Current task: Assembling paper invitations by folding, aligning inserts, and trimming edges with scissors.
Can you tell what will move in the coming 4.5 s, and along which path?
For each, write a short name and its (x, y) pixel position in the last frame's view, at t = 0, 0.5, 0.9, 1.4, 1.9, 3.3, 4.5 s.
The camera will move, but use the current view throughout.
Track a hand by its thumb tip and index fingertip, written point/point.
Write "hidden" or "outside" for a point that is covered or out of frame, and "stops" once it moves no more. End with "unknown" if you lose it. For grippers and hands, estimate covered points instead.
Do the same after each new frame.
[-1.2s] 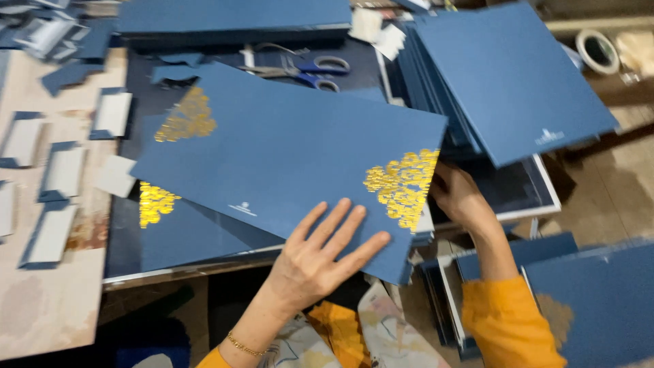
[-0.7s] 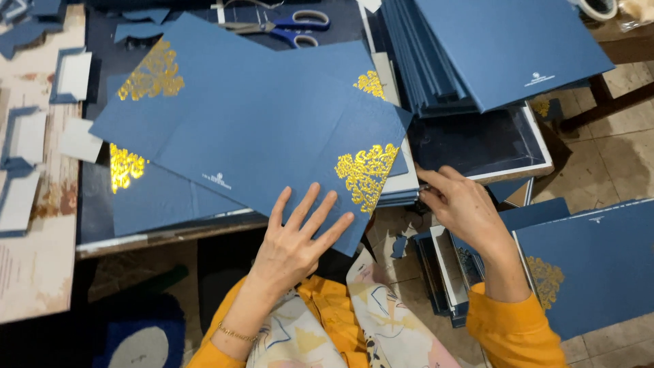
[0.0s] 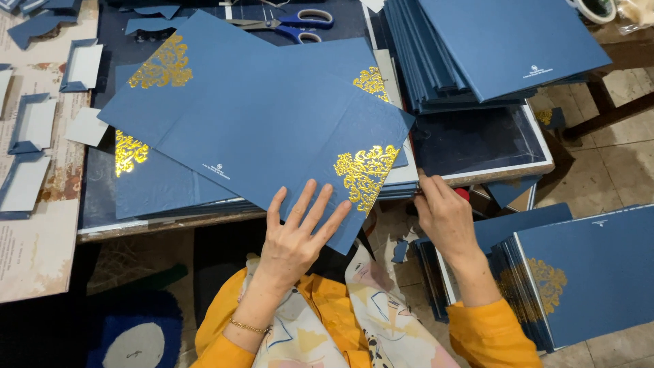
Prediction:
blue invitation card with gold ornaments: (255, 128) (254, 129) (237, 124) (228, 125) (227, 130) (247, 74) (231, 107)
flat red folding tool: hidden (421, 152) (402, 174) (331, 96) (291, 148) hidden (320, 32)
left hand: (315, 217)/(354, 204) (309, 220)/(345, 196) (295, 200)/(295, 180) (287, 200)/(292, 179) (288, 211)/(300, 185) outside (167, 153)/(157, 123)
right hand: (417, 196)/(415, 181) (439, 195)/(436, 169) (422, 212)/(423, 186) (367, 137)/(342, 109) (349, 179)/(308, 158) (430, 178)/(414, 173) (319, 75)/(317, 59)

